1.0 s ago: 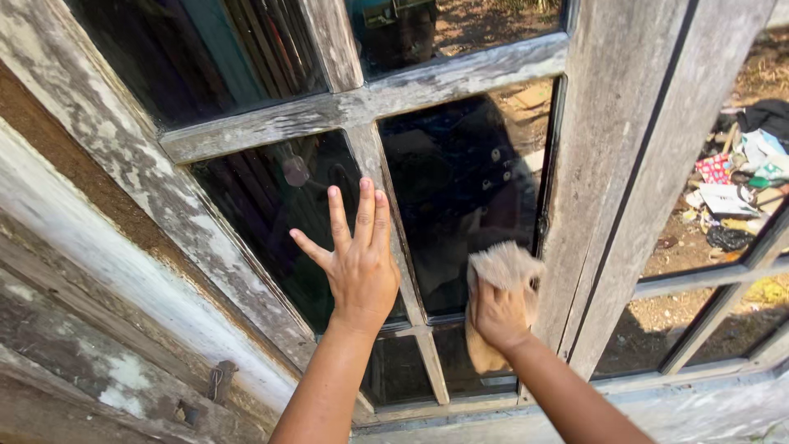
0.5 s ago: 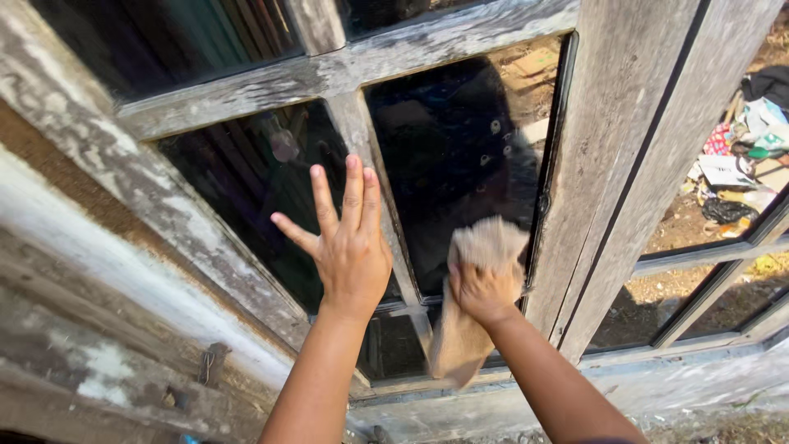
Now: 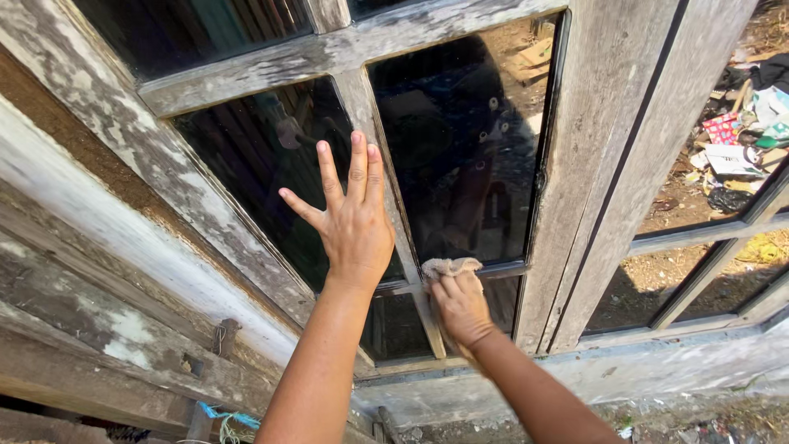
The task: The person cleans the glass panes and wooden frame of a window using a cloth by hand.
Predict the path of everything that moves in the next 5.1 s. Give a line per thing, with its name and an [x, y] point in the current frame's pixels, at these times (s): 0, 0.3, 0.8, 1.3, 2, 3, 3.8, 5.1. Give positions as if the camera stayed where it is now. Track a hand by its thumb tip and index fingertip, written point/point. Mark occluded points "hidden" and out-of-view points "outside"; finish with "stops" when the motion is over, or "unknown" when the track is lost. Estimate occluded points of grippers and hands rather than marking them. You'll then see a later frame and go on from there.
beige cleaning cloth: [451, 279] [467, 304] [470, 194] [465, 201] [489, 187] [487, 284] [472, 196] [481, 261]
left hand: [368, 194]/[375, 145] [369, 199]/[375, 145] [371, 199]/[378, 153] [369, 202]/[378, 149] [374, 203]/[377, 156] [400, 225]/[400, 177] [436, 192]/[420, 162] [381, 186]/[374, 144]
right hand: [449, 295]/[441, 276] [477, 276]/[467, 265] [418, 194]/[406, 164] [440, 194]/[433, 158] [468, 149]/[480, 110] [488, 268]/[488, 244] [467, 186]/[481, 153] [480, 259]/[476, 240]

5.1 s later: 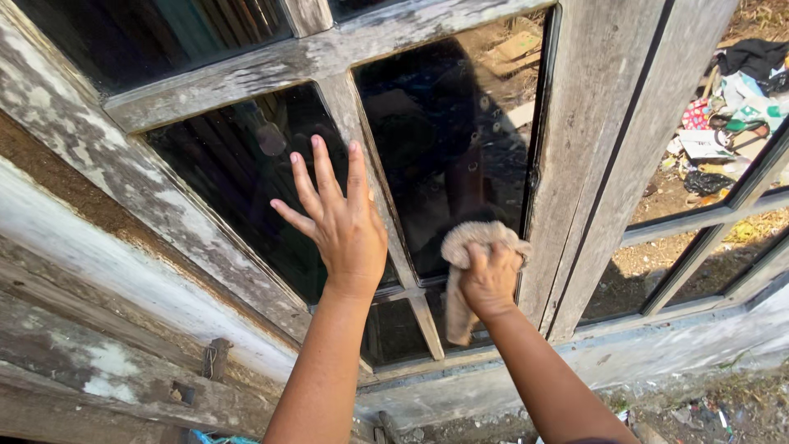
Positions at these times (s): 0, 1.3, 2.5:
beige cleaning cloth: [475, 261] [523, 235] [622, 361]
left hand: [369, 188]/[360, 144] [429, 261]/[413, 228] [468, 347]/[448, 315]
right hand: [473, 259]/[468, 240] [565, 200]/[545, 179] [677, 370]/[654, 341]

